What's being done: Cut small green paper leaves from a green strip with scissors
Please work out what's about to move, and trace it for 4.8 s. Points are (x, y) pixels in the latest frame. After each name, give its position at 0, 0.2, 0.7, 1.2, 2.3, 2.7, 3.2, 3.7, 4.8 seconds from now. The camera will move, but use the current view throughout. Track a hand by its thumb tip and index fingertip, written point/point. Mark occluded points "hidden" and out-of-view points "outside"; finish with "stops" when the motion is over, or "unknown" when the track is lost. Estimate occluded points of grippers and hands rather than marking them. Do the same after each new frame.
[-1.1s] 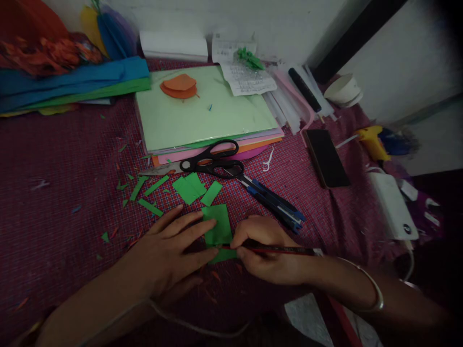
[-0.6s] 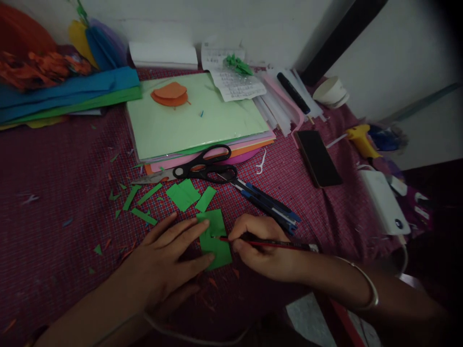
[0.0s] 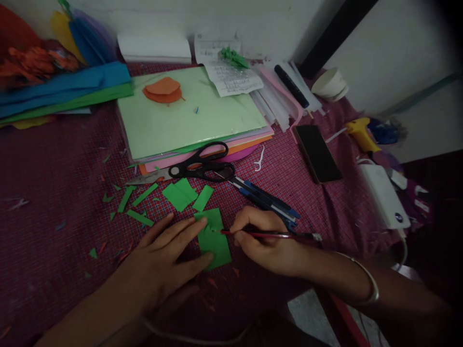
red pencil: (268, 235) (265, 237) (262, 239) (264, 243) (265, 247) (268, 220) (300, 220) (315, 188) (299, 180)
left hand: (195, 275)/(213, 261) (196, 274)/(213, 260) (198, 273)/(213, 261) (195, 273)/(213, 260) (196, 274)/(213, 259) (191, 272)/(212, 255) (202, 243)/(213, 227) (210, 239)/(211, 242) unknown
right hand: (239, 233)/(237, 240) (237, 234)/(234, 241) (235, 234)/(230, 239) (233, 241)/(229, 247) (232, 247)/(229, 253) (239, 228)/(238, 233) (269, 223)/(266, 230) (288, 189)/(284, 195) (281, 178)/(282, 178)

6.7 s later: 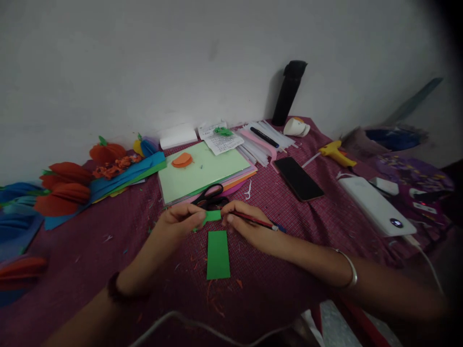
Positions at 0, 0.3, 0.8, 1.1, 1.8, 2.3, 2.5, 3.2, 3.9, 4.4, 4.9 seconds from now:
red pencil: (253, 219) (255, 223) (264, 210) (266, 205) stops
small green paper piece: (212, 216) (217, 229) (211, 240) (210, 246) (208, 244) (211, 252) (211, 254) (216, 252) (211, 251) (207, 252) (205, 252)
left hand: (205, 214)/(206, 220) (213, 227)/(211, 235) (207, 246)/(206, 252) (202, 252)/(207, 258) (203, 245)/(203, 256) (204, 250)/(207, 263) (206, 251)/(211, 264) (213, 257)/(212, 258) (208, 254)/(205, 252) (207, 254)/(204, 256) (203, 256)/(198, 263)
right hand: (228, 219)/(222, 220) (227, 225)/(225, 226) (253, 208)/(241, 202) (214, 260)/(210, 248) (213, 245)/(212, 241) (211, 267)/(206, 250) (209, 268)/(204, 254) (216, 255)/(214, 253) (213, 251)/(216, 250) (215, 251)/(214, 246) (212, 252)/(212, 249)

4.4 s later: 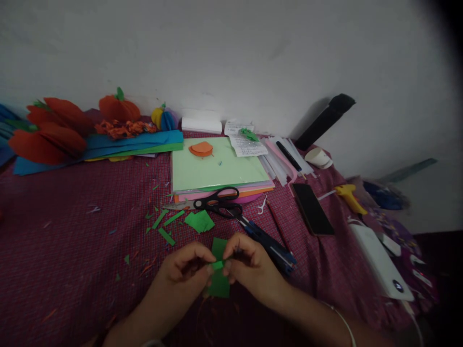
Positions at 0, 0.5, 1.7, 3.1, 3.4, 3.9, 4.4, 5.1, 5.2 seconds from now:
black-handled scissors: (205, 203) (205, 203) (205, 203) (205, 203) (205, 203) (205, 203) (205, 203) (216, 196) (223, 197)
small green paper piece: (218, 265) (218, 266) (221, 262) (220, 266) (216, 271) (220, 271) (219, 263) (165, 237) (162, 238)
left hand: (219, 269)/(215, 270) (215, 270)/(210, 278) (212, 271)/(222, 272) (219, 271)/(219, 292) (220, 272)/(218, 287) (213, 271)/(211, 287) (214, 264)/(218, 270) (178, 236)/(173, 246) (176, 237)/(171, 246)
right hand: (226, 266)/(226, 260) (225, 267)/(225, 264) (227, 262)/(226, 257) (230, 264)/(230, 270) (231, 268)/(229, 276) (227, 270)/(232, 277) (233, 257)/(230, 260) (234, 209)/(228, 193) (237, 219)/(229, 196)

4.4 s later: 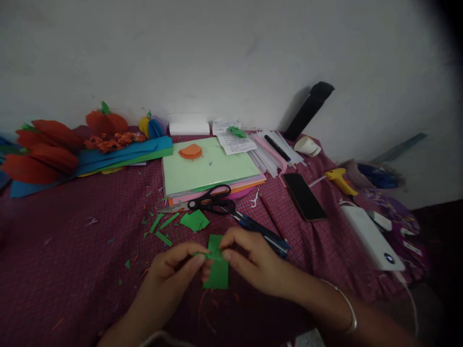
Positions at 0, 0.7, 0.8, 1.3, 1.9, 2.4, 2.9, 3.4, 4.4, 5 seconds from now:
black-handled scissors: (199, 203) (206, 194) (211, 194) (196, 243) (190, 244) (193, 244) (193, 241) (184, 244) (191, 243) (196, 243)
small green paper piece: (212, 255) (158, 237) (155, 238) (149, 229) (142, 234) (147, 234) (154, 231) stops
left hand: (207, 256)/(211, 261) (171, 234)/(167, 244) (168, 235)/(165, 245) (145, 230)/(151, 232) (152, 228)/(150, 239) (158, 227)/(156, 239) (161, 231)/(159, 230) (161, 230)/(162, 232) (160, 229)/(162, 232) (160, 226)/(161, 236)
right hand: (224, 248)/(222, 251) (225, 204)/(218, 190) (227, 213)/(218, 193) (220, 288)/(202, 239) (213, 282)/(195, 245) (213, 273)/(198, 245) (211, 269)/(199, 243) (205, 275)/(197, 244) (209, 271)/(196, 245) (209, 273)/(200, 247)

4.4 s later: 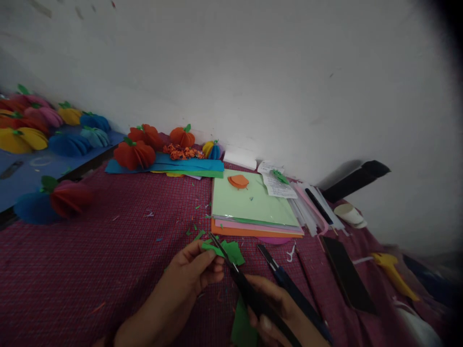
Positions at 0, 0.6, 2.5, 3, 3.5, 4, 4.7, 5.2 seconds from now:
left hand: (221, 250)/(217, 254) (220, 248)/(216, 257) (217, 250)/(210, 262) (216, 249)/(210, 260) (215, 245)/(208, 255) (216, 245)/(208, 253) (217, 252)/(209, 261) (217, 253)/(209, 261)

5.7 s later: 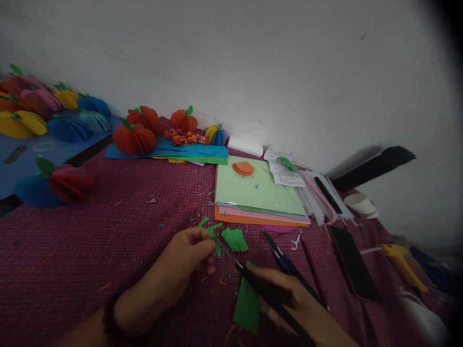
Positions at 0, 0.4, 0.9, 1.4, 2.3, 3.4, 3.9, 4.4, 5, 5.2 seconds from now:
black-handled scissors: (245, 272) (246, 274) (246, 274) (276, 216) (283, 200) stops
small green paper piece: (216, 242) (217, 245) (218, 244) (220, 246) (235, 268) (235, 266) (238, 261) (246, 193) (238, 190) (237, 191)
left hand: (220, 244)/(212, 249) (222, 249)/(213, 251) (224, 246)/(214, 252) (229, 251)/(218, 250) (234, 269)/(233, 273) (235, 272)/(236, 259) (236, 262)/(223, 279) (231, 256)/(234, 258) (231, 211)/(237, 201) (230, 211)/(237, 201)
right hand: (259, 312)/(243, 273) (260, 314)/(244, 274) (259, 320)/(243, 275) (286, 236)/(274, 212) (252, 270)/(242, 270) (242, 258)/(244, 267) (251, 260)/(244, 264) (249, 189)/(247, 193) (243, 186)/(241, 187) (257, 190)/(253, 189)

